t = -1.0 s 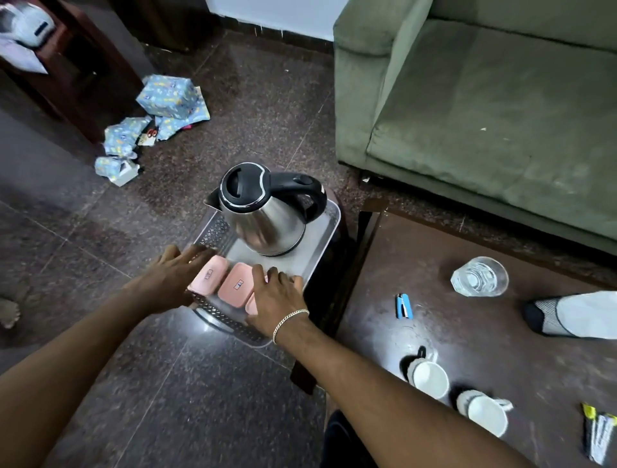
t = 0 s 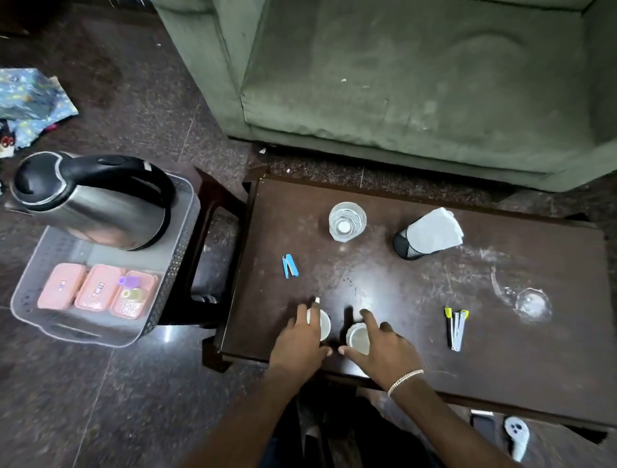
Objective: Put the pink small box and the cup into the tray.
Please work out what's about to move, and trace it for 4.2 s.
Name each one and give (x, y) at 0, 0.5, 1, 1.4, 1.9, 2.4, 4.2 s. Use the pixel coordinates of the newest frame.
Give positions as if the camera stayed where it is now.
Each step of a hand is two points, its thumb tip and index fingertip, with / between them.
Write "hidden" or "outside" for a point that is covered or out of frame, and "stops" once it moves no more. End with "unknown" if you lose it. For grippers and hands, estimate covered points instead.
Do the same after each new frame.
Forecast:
white cup: (317, 323) (308, 318) (74, 275) (50, 250) (70, 246) (73, 248) (74, 250)
white cup: (360, 338) (356, 335) (162, 250) (122, 239) (141, 250) (139, 249) (150, 250)
left hand: (330, 350)/(314, 301) (314, 332)/(298, 298) (106, 291)/(75, 260) (73, 265)/(43, 245) (85, 261)/(62, 235) (85, 266)/(64, 233) (190, 262)/(171, 257)
right hand: (340, 348)/(362, 315) (342, 347)/(362, 312) (161, 276)/(166, 227) (127, 260)/(133, 215) (142, 270)/(149, 233) (139, 270)/(145, 235) (301, 291)/(317, 271)

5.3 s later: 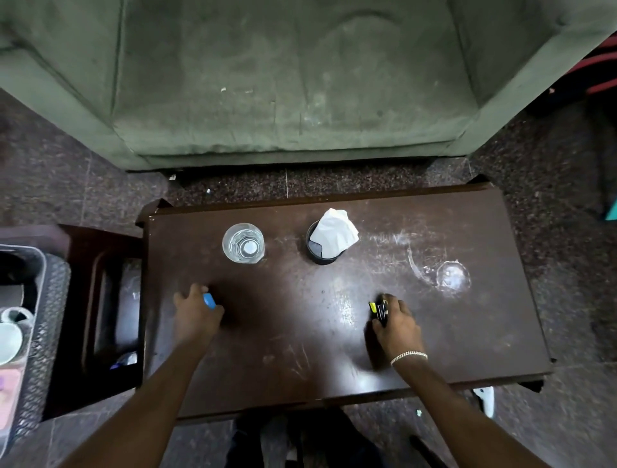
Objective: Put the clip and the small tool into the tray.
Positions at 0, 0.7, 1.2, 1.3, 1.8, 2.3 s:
blue clip: (209, 300) (162, 313) outside outside outside outside
small yellow-tipped metal tool: (380, 311) (197, 325) outside outside outside outside
left hand: (220, 312)/(207, 294) (173, 328)/(152, 297) outside outside outside outside
right hand: (376, 324)/(384, 300) (225, 318)/(233, 284) outside outside outside outside

